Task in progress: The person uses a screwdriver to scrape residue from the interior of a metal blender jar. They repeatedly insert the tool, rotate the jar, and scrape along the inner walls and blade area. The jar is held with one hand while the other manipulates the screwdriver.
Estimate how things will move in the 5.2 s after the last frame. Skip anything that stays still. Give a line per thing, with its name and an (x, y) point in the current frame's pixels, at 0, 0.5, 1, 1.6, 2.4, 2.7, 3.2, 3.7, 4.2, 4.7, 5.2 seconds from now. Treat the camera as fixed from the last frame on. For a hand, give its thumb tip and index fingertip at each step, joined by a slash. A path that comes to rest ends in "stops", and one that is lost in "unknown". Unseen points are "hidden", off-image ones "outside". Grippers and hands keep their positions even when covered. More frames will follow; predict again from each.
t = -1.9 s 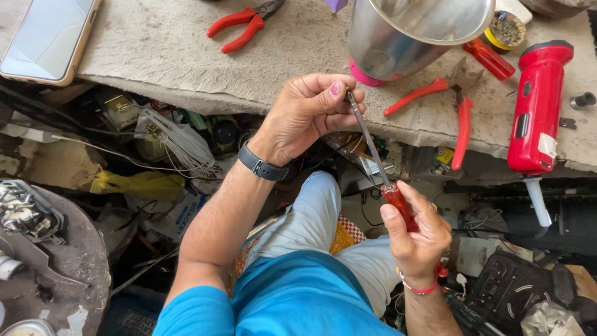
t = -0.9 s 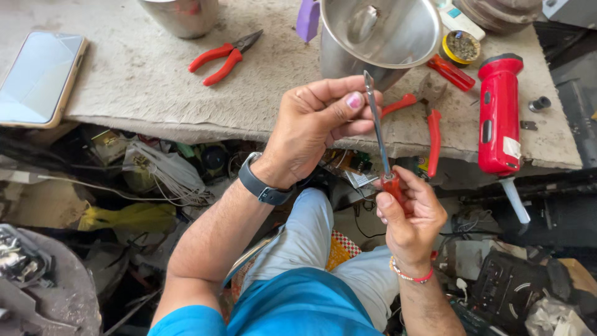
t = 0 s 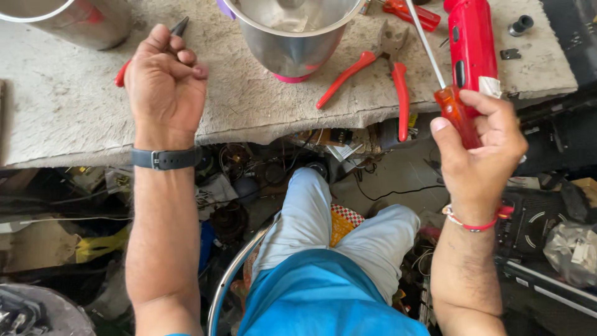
long screwdriver with translucent red handle: (438, 77) (416, 50) (357, 70) stops
steel blender jar with purple handle and pink base: (291, 28) (291, 28) (291, 28) (291, 28) (291, 28) (291, 28) (308, 5) (308, 10) (309, 11) (308, 5) (305, 8)
left hand: (188, 57)/(171, 28) (211, 42)/(204, 23) (243, 120)/(217, 52) (279, 177)/(296, 79) (280, 128)/(285, 125) outside outside outside outside outside outside
right hand: (440, 117)/(462, 95) (427, 79)/(447, 80) (300, 127)/(300, 110) (294, 181)/(284, 167) (296, 128)/(296, 117) outside outside outside outside outside outside

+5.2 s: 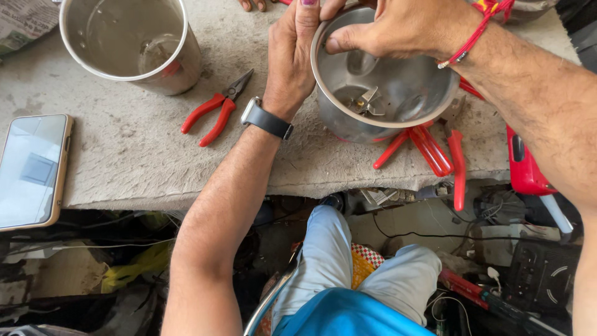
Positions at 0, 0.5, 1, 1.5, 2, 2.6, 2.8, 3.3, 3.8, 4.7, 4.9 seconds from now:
long screwdriver with translucent red handle: (421, 138) (421, 138) (421, 138) (421, 138) (435, 120) (478, 244) (445, 218) (392, 208) (390, 213) (391, 197) (390, 190)
steel blender jar with purple handle and pink base: (381, 77) (390, 78) (377, 100) (351, 121) (347, 118) (353, 125) (353, 126) (355, 125) (357, 126) (352, 127) (352, 125)
small dark screw: hidden hidden hidden hidden hidden (299, 123) (298, 121) (293, 136) stops
left hand: (308, 3)/(331, 20) (315, 6)/(331, 10) (331, 63)/(332, 23) (301, 91)/(295, 52) (298, 117)/(281, 87) (300, 126)/(281, 103) (298, 125)/(279, 101) (298, 125)/(281, 101) (299, 125)/(281, 102) (296, 128)/(283, 109) (294, 127)/(281, 108)
right hand: (333, 47)/(336, 20) (341, 46)/(339, 21) (331, 55)/(326, 34) (293, 59)/(290, 37) (422, 134)/(453, 121) (510, 274)/(533, 222) (473, 254)/(496, 238) (421, 226)/(435, 217) (425, 238)/(428, 227) (420, 223)/(425, 197) (420, 220)/(436, 190)

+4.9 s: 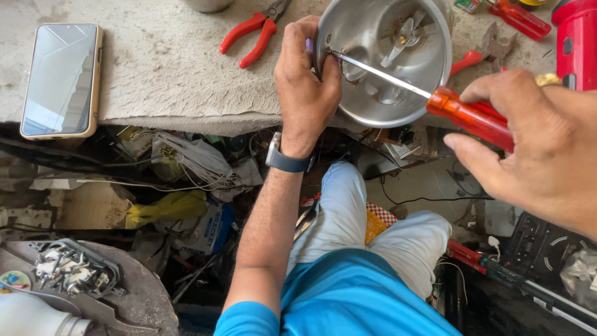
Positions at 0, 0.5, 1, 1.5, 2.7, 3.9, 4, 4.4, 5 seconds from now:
long screwdriver with translucent red handle: (431, 96) (435, 105) (437, 109) (433, 119) (441, 114) (427, 111) (437, 97) (431, 101) (425, 107)
steel blender jar with purple handle and pink base: (384, 54) (391, 52) (390, 65) (388, 68) (390, 73) (384, 59) stops
left hand: (327, 54)/(320, 27) (329, 55)/(320, 18) (327, 57)/(318, 16) (324, 60)/(316, 16) (331, 62)/(316, 24) stops
right hand: (455, 132)/(477, 95) (455, 138)/(466, 99) (447, 148)/(453, 109) (444, 152)/(470, 130) (448, 135)/(465, 130) (432, 141)/(477, 108) (453, 133)/(494, 114) (446, 134)/(475, 117) (441, 135)/(468, 130)

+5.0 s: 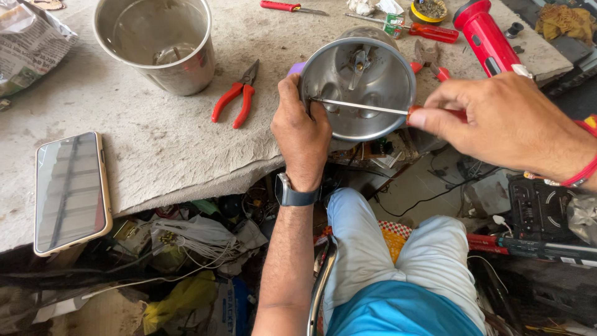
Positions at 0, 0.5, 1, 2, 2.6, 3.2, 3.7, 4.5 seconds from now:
right hand: (424, 127)/(440, 117) (416, 133)/(439, 100) (426, 125)/(441, 109) (420, 127)/(432, 103) (418, 127)/(429, 100) (410, 132)/(429, 104) (417, 131)/(435, 102) (421, 120)/(442, 98)

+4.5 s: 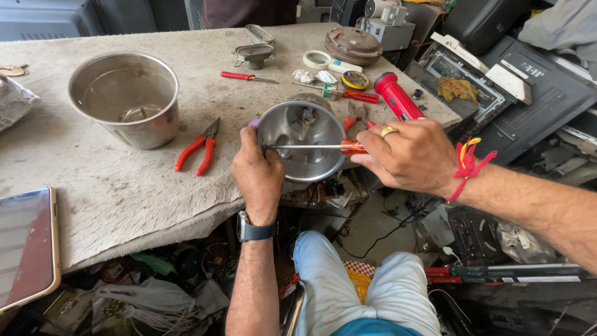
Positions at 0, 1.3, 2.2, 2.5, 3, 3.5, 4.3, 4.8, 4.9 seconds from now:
long screwdriver with translucent red handle: (336, 147) (347, 120) (371, 99) (366, 95) (364, 94) (362, 103) (370, 82) (367, 86) (366, 87)
steel blender jar with purple handle and pink base: (300, 138) (302, 114) (298, 111) (309, 110) (316, 116) (314, 113) (318, 109) (313, 115) (313, 115)
small dark screw: (267, 147) hidden (322, 75) (311, 76) (297, 72) (292, 81) (307, 60) (304, 61) (303, 63)
left hand: (263, 148)/(255, 123) (262, 99)/(267, 76) (264, 46)/(265, 75) (263, 47)/(268, 84) (267, 50)/(278, 81) (263, 51)/(274, 84) (279, 57)/(281, 88) stops
right hand: (356, 160)/(369, 142) (371, 144)/(359, 119) (391, 118)/(381, 91) (393, 114)/(380, 88) (391, 117)/(371, 91) (388, 120)/(375, 98) (398, 98)/(390, 83) (394, 99)/(384, 81) (394, 101)/(383, 82)

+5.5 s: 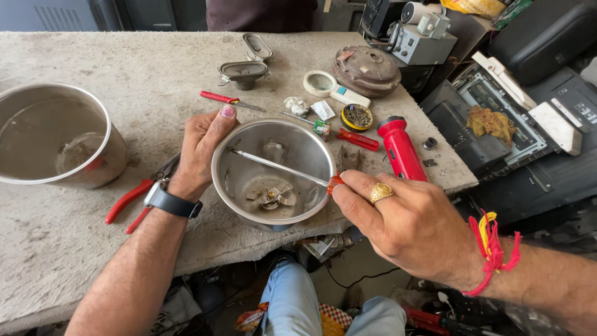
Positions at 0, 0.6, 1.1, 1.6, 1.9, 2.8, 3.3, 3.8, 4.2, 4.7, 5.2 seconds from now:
long screwdriver with translucent red handle: (319, 181) (321, 182) (325, 176) (312, 195) (308, 188) (309, 185) (310, 186) (315, 201) (314, 209) (323, 220) (331, 210)
steel blender jar with purple handle and pink base: (273, 174) (277, 172) (242, 169) (270, 189) (265, 184) (271, 178) (270, 178) (273, 193) (272, 195) (271, 195) (265, 192)
small dark screw: (232, 150) (237, 150) (268, 145) (226, 159) (224, 151) (223, 153) (222, 154) (223, 161) (223, 171) (230, 170) (230, 165)
left hand: (224, 112)/(230, 144) (224, 117)/(222, 149) (232, 102)/(241, 134) (209, 115)/(223, 144) (207, 109)/(227, 141) (222, 131)/(234, 140) (211, 115)/(233, 141) (181, 108)/(229, 146) (196, 114)/(231, 145) (193, 122)/(230, 149) (179, 119)/(219, 148)
right hand: (364, 211)/(338, 186) (357, 211)/(341, 185) (349, 206)/(344, 183) (354, 220)/(324, 191) (354, 217)/(329, 186) (342, 221)/(326, 185) (350, 213)/(326, 186) (361, 230)/(327, 203) (354, 236)/(321, 214) (350, 255)/(337, 219) (372, 239)/(359, 197)

